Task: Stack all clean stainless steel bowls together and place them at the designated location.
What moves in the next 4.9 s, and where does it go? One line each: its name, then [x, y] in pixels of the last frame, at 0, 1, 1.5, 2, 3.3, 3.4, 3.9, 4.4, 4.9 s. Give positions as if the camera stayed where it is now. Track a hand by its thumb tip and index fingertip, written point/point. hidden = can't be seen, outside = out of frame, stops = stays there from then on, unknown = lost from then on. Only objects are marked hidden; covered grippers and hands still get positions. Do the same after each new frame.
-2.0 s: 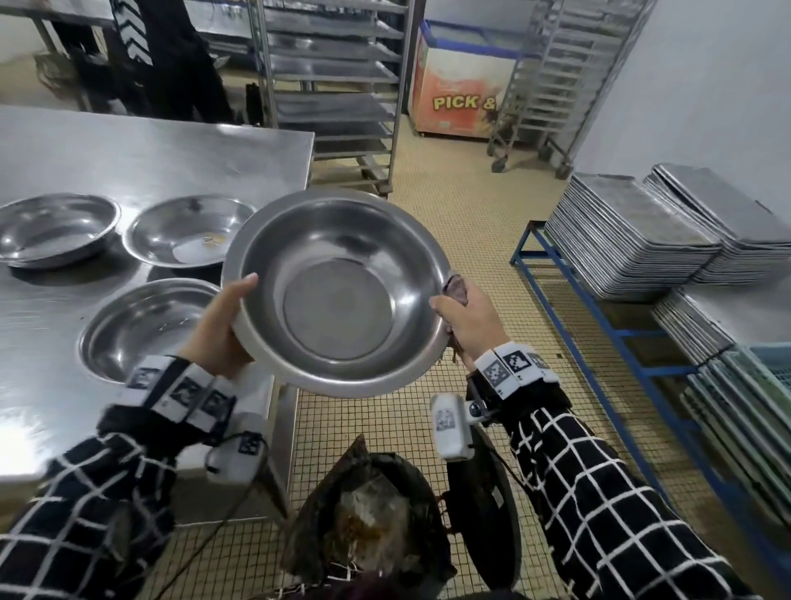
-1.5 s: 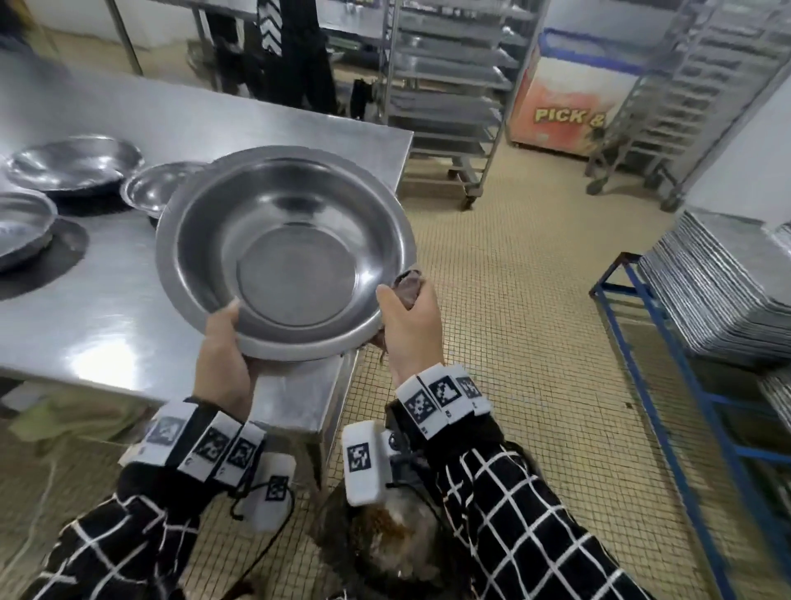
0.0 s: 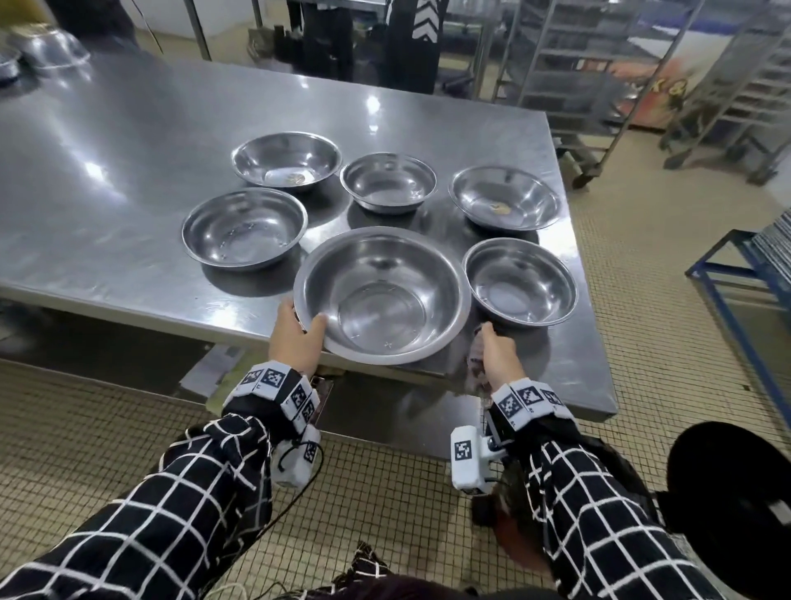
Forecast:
large steel bowl: [381, 294] [395, 273] [395, 273] [395, 273] hidden hidden hidden hidden hidden
brownish-purple cloth: [477, 355] [450, 339] stops
shallow steel bowl with sticker: [504, 198] [504, 198] [504, 198] [502, 201] [387, 277] [379, 307] stops
shallow steel bowl with sticker: [285, 160] [285, 160] [285, 160] [285, 160] [285, 160] [285, 160] [287, 162] [293, 180] [306, 149]
left hand: [322, 314]/[304, 301] [327, 245]/[313, 234] [458, 198]/[456, 205] [469, 197]/[468, 192] [307, 259]/[299, 248] [295, 232]/[289, 220] [239, 142]/[227, 140] [247, 180]/[243, 184] [250, 136]/[248, 133]
right hand: [482, 321]/[472, 339] [462, 267]/[472, 247] [546, 206]/[553, 206] [541, 219]/[550, 218] [419, 265]/[428, 237] [410, 233]/[417, 212] [328, 145]/[330, 141] [323, 164]/[336, 159] [345, 147]/[350, 140]

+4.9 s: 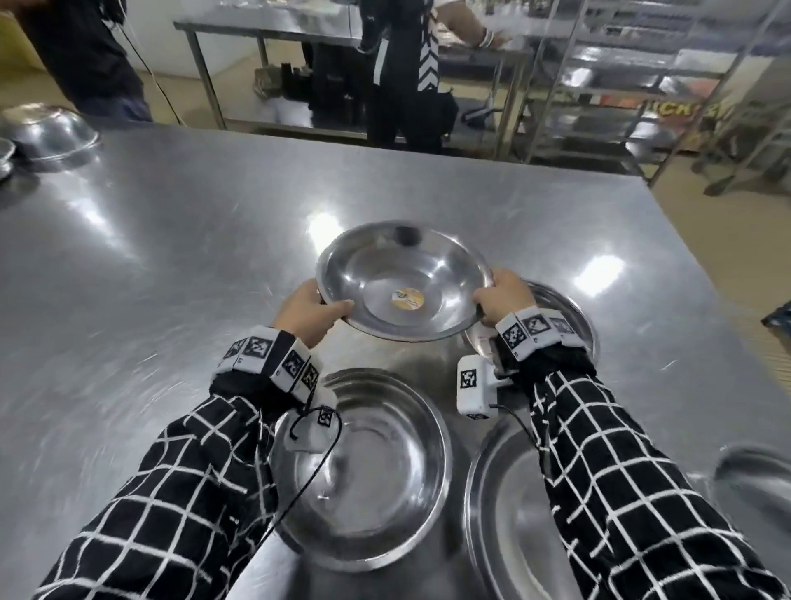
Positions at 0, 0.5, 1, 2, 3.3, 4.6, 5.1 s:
shallow steel bowl with sticker: [404, 281] [550, 396] [584, 502] [572, 546] [572, 546] hidden hidden
small steel bowl: [562, 315] [562, 315] [562, 315] [562, 315] [635, 463] [580, 568] [580, 568]
medium embossed steel bowl: [365, 468] [365, 468] [365, 468] [365, 468] [365, 468] [377, 493] [367, 471]
left hand: [354, 304]/[349, 296] [506, 452]/[494, 426] [542, 590]/[503, 536] [485, 364]/[456, 336] [593, 527]/[561, 483] [326, 521]/[289, 487] [297, 502]/[289, 460]
right hand: [485, 303]/[484, 286] [700, 475]/[686, 452] outside [640, 356]/[636, 334] [758, 517]/[744, 493] [488, 438]/[476, 397] [440, 429]/[438, 402]

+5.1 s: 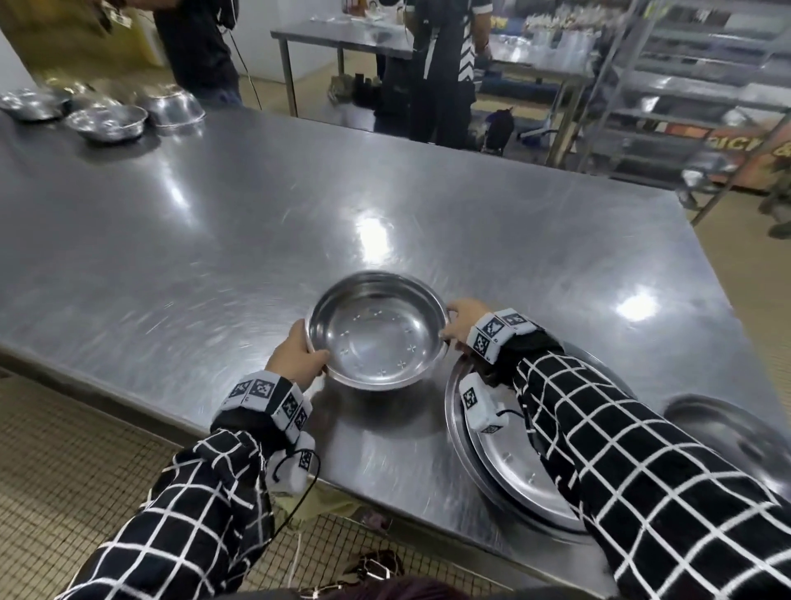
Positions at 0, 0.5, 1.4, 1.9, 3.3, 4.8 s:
medium embossed steel bowl: [377, 329] [542, 339] [666, 514] outside outside hidden
small embossed steel bowl: [735, 439] [735, 439] [735, 439] [720, 466] [551, 384] outside
left hand: [324, 359]/[322, 332] [434, 327]/[426, 300] [482, 414]/[464, 385] [659, 460]/[638, 438] [525, 410]/[505, 388] outside
right hand: [437, 333]/[440, 320] [585, 330]/[574, 293] [629, 462]/[630, 428] outside [650, 429]/[643, 403] outside

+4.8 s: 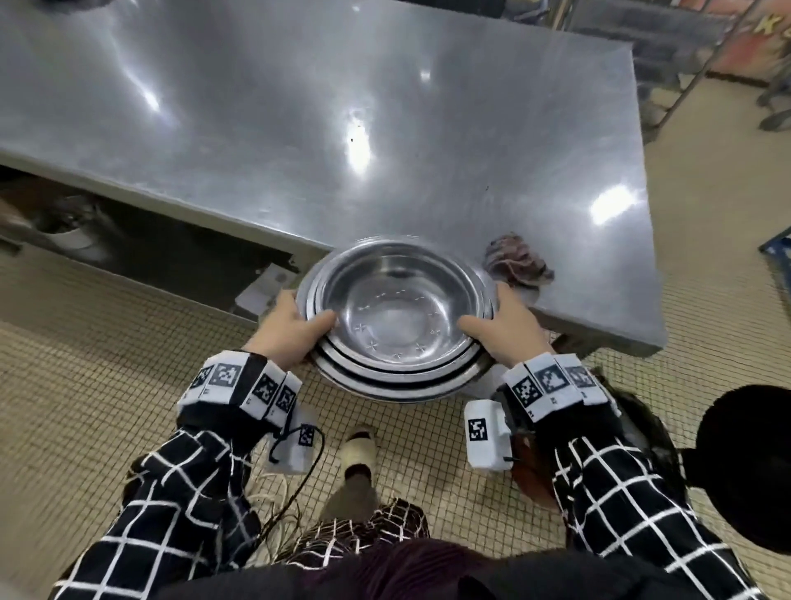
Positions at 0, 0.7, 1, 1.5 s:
small embossed steel bowl: [398, 309] [434, 410] [431, 384] [435, 368]
left hand: [333, 315]/[310, 301] [389, 406]/[362, 391] [408, 389]/[387, 381] [417, 367]/[399, 351]
right hand: [455, 325]/[481, 289] [477, 425]/[500, 397] [456, 392]/[480, 381] [458, 372]/[473, 361]

